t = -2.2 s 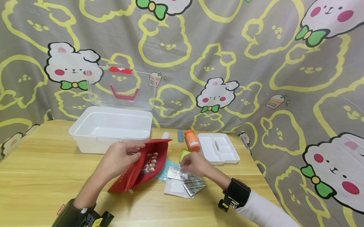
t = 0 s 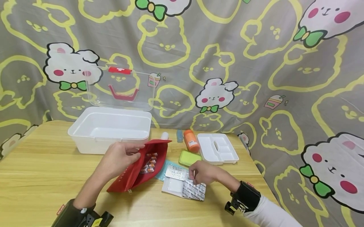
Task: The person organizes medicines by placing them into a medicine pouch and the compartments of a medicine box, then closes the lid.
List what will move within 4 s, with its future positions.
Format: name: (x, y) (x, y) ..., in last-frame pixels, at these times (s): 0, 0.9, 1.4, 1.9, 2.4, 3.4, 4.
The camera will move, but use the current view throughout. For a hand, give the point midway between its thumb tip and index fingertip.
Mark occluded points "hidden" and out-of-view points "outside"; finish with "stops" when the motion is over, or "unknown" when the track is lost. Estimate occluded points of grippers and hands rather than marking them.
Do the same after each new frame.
large printed foil blister pack: (194, 190) (184, 168) (175, 163) (159, 162) (150, 166) (146, 170) hidden
right hand: (195, 184) (187, 162) (178, 157) (163, 158) (153, 163) (146, 172) (153, 167)

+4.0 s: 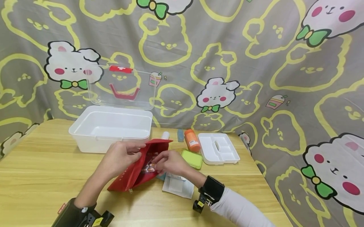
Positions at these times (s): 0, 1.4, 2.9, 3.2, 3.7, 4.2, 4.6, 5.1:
small silver blister pack: (176, 177) (174, 172) (174, 161) (173, 159) (174, 158) (170, 154) (165, 156) (160, 156)
right hand: (153, 167) (177, 176) (178, 160) (178, 158) (180, 157) (176, 154) (171, 157) (166, 157)

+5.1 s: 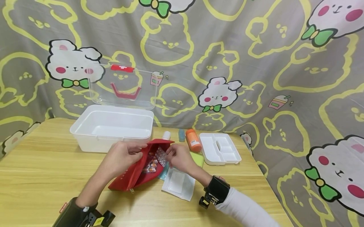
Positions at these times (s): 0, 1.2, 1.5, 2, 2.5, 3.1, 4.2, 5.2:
white gauze packet: (179, 184) (179, 184) (179, 184) (178, 185) (178, 186) (179, 188) (178, 191) (176, 171)
right hand: (167, 157) (167, 159) (171, 166) (175, 177) (176, 177) (179, 176) (181, 178) (183, 161)

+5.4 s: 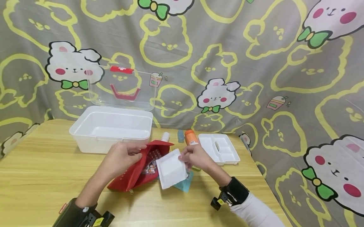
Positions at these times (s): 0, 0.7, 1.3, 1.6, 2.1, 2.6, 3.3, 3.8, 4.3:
white gauze packet: (172, 169) (160, 166) (155, 165) (155, 165) (158, 162) (154, 166) (152, 167) (149, 169) (149, 169)
right hand: (180, 160) (171, 160) (165, 162) (163, 161) (168, 158) (162, 163) (159, 166) (155, 169) (161, 168)

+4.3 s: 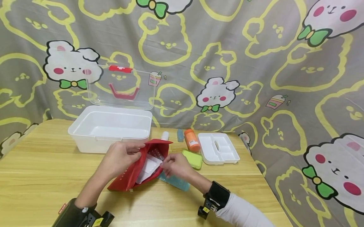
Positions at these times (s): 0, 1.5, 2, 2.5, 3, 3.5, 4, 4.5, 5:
light blue sachet: (175, 181) (166, 176) (168, 174) (173, 169) (174, 165) (171, 161) (163, 159) (155, 165) (151, 169)
right hand: (161, 168) (168, 184) (177, 183) (183, 170) (183, 162) (180, 159) (170, 158) (164, 160) (158, 163)

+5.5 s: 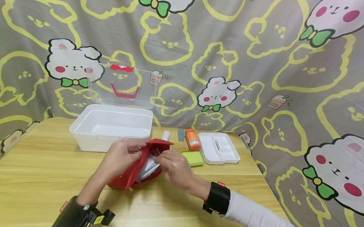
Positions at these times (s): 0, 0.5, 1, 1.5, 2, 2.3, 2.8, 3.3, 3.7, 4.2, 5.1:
right hand: (158, 162) (156, 163) (155, 167) (150, 169) (147, 169) (146, 170) (148, 168) (160, 165) (176, 159) (192, 163) (188, 166)

